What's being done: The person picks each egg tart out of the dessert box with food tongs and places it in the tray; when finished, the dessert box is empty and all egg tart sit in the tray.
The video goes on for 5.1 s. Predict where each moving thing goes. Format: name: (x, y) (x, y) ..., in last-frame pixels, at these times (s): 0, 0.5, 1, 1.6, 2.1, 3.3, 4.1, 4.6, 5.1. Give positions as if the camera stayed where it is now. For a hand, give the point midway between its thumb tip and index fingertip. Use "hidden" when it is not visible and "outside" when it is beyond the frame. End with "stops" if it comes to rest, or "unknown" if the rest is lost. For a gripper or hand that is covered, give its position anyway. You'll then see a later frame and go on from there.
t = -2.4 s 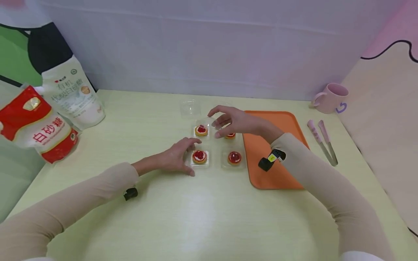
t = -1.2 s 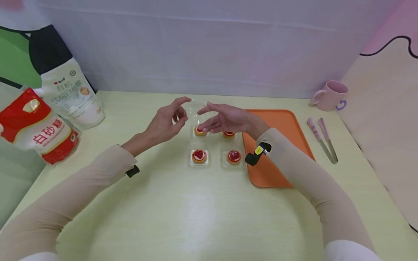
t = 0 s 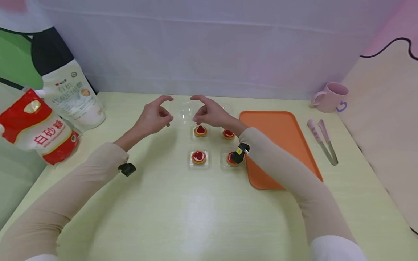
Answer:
clear plastic dome lid: (184, 111) (173, 116) (169, 121) stops
left hand: (168, 108) (160, 113) (156, 118) (156, 121) (158, 121) (149, 108) (193, 127) (215, 148) (223, 159)
right hand: (186, 109) (176, 113) (171, 120) (171, 123) (172, 122) (178, 119) (214, 120) (228, 138) (231, 155)

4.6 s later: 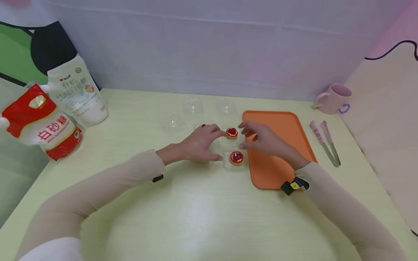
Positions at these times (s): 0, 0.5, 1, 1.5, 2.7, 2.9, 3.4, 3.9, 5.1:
clear plastic dome lid: (236, 158) (236, 158) (236, 158) (236, 157) (236, 155) (237, 152) (241, 149) (250, 146) (253, 141)
left hand: (219, 147) (227, 158) (226, 159) (225, 158) (225, 157) (225, 157) (227, 156) stops
right hand: (232, 137) (234, 154) (232, 158) (230, 159) (230, 156) (231, 155) (234, 151) (243, 147) (246, 142)

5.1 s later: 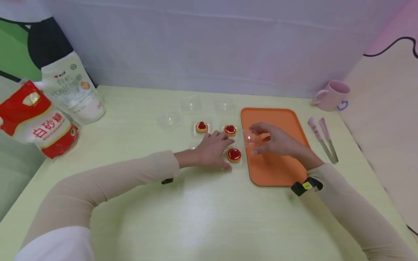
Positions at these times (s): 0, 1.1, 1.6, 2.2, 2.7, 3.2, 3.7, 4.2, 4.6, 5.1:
clear plastic dome lid: (251, 138) (232, 117) (228, 113) (205, 111) (190, 109) (178, 124) (167, 136) (163, 135) (165, 137) (167, 138)
left hand: (228, 155) (222, 112) (217, 108) (190, 102) (175, 99) (161, 119) (156, 135) (152, 134) (154, 136) (156, 136)
right hand: (245, 139) (234, 118) (228, 111) (206, 111) (192, 108) (177, 120) (168, 133) (164, 132) (166, 135) (167, 135)

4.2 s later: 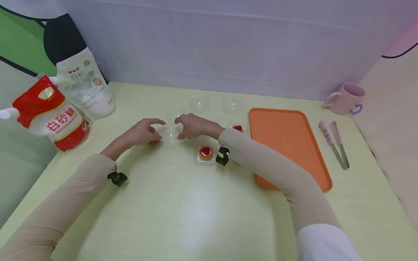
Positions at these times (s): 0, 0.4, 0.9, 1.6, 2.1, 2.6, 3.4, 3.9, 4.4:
clear plastic dome lid: (170, 133) (172, 135) (174, 136) (177, 138) stops
left hand: (160, 131) (162, 134) (163, 134) (160, 129) (164, 113) (196, 120) (203, 125) stops
right hand: (171, 130) (173, 133) (174, 133) (184, 125) (220, 107) (270, 99) (320, 121) (326, 132) (329, 136)

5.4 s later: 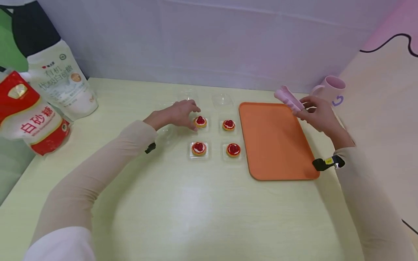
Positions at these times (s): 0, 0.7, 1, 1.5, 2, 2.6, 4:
pink-tipped metal food tongs: (299, 108) (245, 106) (230, 113) (221, 116) (217, 116) (217, 114) (213, 110)
right hand: (289, 109) (238, 110) (222, 117) (215, 118) (211, 118) (217, 109) (198, 112)

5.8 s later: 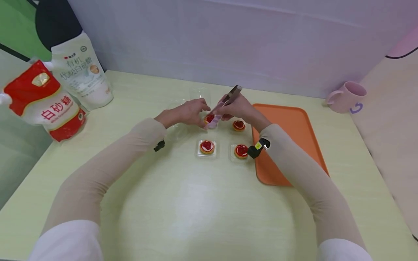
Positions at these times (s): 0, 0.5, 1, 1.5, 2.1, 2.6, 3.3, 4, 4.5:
pink-tipped metal food tongs: (223, 104) (222, 102) (224, 102) (227, 99) (261, 90) (293, 93) (297, 108) (298, 109) (301, 107)
egg tart with red topping: (210, 119) (210, 119) (210, 119) (211, 116) (239, 105) (268, 106) (274, 120) stops
right hand: (211, 110) (207, 111) (209, 112) (211, 108) (242, 96) (271, 97) (278, 111) (280, 111) (282, 109)

